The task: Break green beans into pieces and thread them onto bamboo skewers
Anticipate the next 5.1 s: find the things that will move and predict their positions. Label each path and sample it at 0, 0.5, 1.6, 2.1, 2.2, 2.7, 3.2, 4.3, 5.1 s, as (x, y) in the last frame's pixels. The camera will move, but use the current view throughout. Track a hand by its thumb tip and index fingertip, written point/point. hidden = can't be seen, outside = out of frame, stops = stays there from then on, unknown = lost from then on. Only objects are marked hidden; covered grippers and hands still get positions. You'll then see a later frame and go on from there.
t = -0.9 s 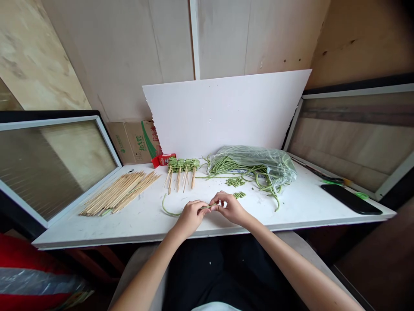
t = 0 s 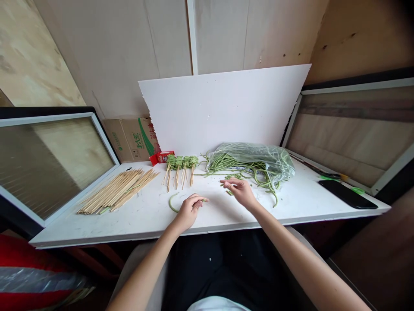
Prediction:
long green bean: (177, 211) (177, 213) (179, 217) (180, 214) (182, 211) (182, 208) (183, 208) (182, 209) (184, 202)
short green bean piece: (222, 184) (242, 187) hidden hidden hidden hidden hidden hidden hidden
short green bean piece: hidden hidden hidden hidden hidden (233, 183) (243, 185) hidden hidden
left hand: (202, 200)/(208, 202) (203, 203)/(209, 202) (209, 210)/(208, 190) (207, 207)/(210, 208) (205, 207)/(210, 211) (206, 203)/(209, 203) (207, 206)/(210, 205) (208, 206)/(208, 198) (209, 205)/(210, 204)
right hand: (223, 184)/(221, 186) (240, 185)/(245, 190) (206, 211)/(205, 202) (213, 202)/(209, 207) (215, 203)/(209, 208) (232, 181)/(232, 184) (242, 182)/(246, 187) (239, 175)/(240, 187) (210, 204)/(211, 203)

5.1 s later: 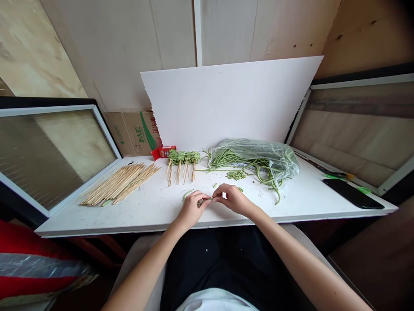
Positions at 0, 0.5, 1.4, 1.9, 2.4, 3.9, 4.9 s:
long green bean: (186, 197) (202, 203) (201, 201) (204, 201) (204, 203) (186, 191) (199, 200)
right hand: (213, 199)/(214, 198) (212, 201)/(214, 204) (246, 173)/(244, 181) (216, 201)/(214, 197) (213, 200)/(213, 200) (212, 196)/(211, 198) (216, 200)/(211, 200)

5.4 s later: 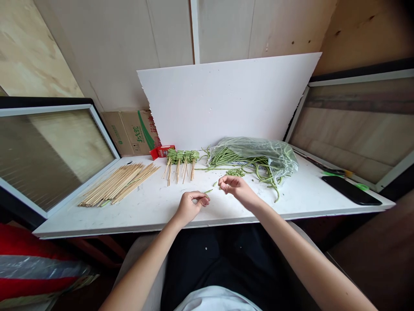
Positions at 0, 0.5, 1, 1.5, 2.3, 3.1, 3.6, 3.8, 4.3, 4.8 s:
long green bean: (197, 197) (197, 199) (198, 201) (202, 199) (201, 200) (196, 198) (186, 190) (185, 191) (180, 195) (182, 193)
short green bean piece: (220, 186) (241, 183) hidden hidden hidden hidden hidden hidden hidden hidden
right hand: (219, 184)/(220, 187) (240, 181)/(244, 185) (239, 180)/(238, 182) (213, 197)/(211, 198) (212, 199)/(211, 202) (211, 191)/(208, 194) (215, 198)/(209, 200) (207, 197)/(208, 200) (239, 178)/(240, 179) (241, 177)/(247, 186)

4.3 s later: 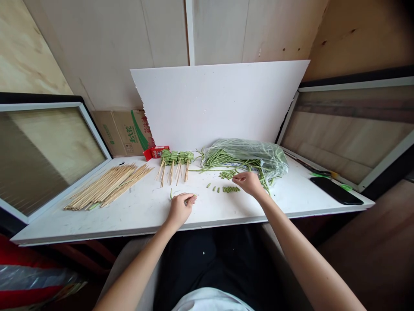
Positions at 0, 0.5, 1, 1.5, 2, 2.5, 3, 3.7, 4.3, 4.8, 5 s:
long green bean: (173, 197) (175, 195) (179, 199) (176, 199) (176, 199) (177, 200) (178, 200) (189, 203) (199, 201) stops
short green bean piece: hidden hidden hidden hidden hidden (216, 185) (240, 184) hidden hidden hidden hidden
left hand: (195, 196)/(197, 198) (197, 197)/(198, 199) (201, 203)/(199, 191) (199, 200)/(200, 201) (197, 201)/(202, 205) (199, 198)/(201, 199) (199, 199)/(200, 200) (202, 203)/(203, 190) (200, 200)/(201, 202) (198, 199)/(200, 204) (195, 201)/(200, 208)
right hand: (232, 179)/(233, 180) (234, 178)/(240, 188) (209, 190)/(209, 191) (203, 200)/(202, 200) (205, 201)/(202, 203) (215, 185)/(216, 185) (237, 175)/(241, 188) (203, 203)/(204, 200) (202, 202)/(205, 200) (202, 199)/(203, 200) (200, 202)/(202, 206)

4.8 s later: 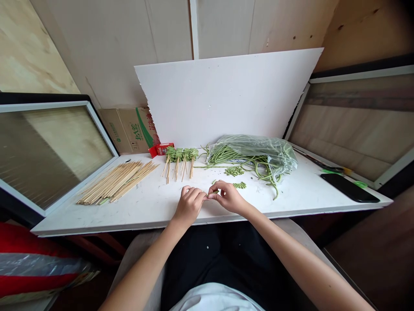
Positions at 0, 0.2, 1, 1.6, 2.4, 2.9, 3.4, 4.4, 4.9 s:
left hand: (204, 195)/(206, 200) (201, 196)/(207, 204) (206, 198)/(206, 201) (203, 197)/(210, 192) (207, 195)/(208, 195) (209, 196)/(209, 203) (208, 197)/(208, 201) (204, 198)/(206, 185) (204, 195)/(207, 194)
right hand: (208, 195)/(209, 196) (207, 198)/(209, 202) (246, 167)/(247, 180) (236, 168)/(235, 177) (208, 195)/(209, 194) (211, 196)/(210, 200) (244, 174)/(245, 176) (208, 200)/(206, 194) (209, 193)/(208, 195)

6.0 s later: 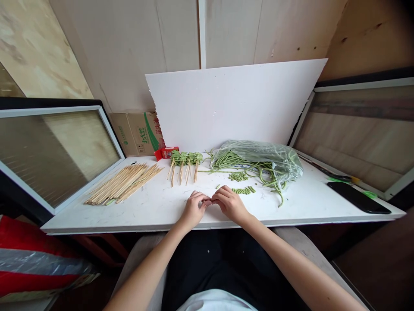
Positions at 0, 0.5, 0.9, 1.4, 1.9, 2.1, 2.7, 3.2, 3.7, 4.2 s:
long green bean: (210, 200) (210, 200) (209, 201) (208, 203) (214, 196) (216, 193) (219, 191) (219, 190) (219, 189) (234, 179)
bamboo skewer: hidden hidden hidden hidden hidden hidden hidden hidden (136, 181) (201, 185)
left hand: (211, 200)/(212, 203) (210, 201)/(212, 203) (212, 202)/(213, 205) (213, 200)/(211, 200) (188, 189)/(187, 188) (150, 189)/(149, 186) (136, 193)/(134, 194) (134, 193)/(134, 195) (134, 190)/(135, 186) (189, 191)/(192, 196)
right hand: (215, 199)/(210, 201) (214, 194)/(214, 195) (243, 171)/(244, 176) (223, 192)/(222, 191) (217, 197)/(214, 199) (219, 193)/(216, 198) (221, 191)/(217, 197) (221, 191)/(218, 198) (222, 189)/(219, 195) (236, 179)/(232, 181)

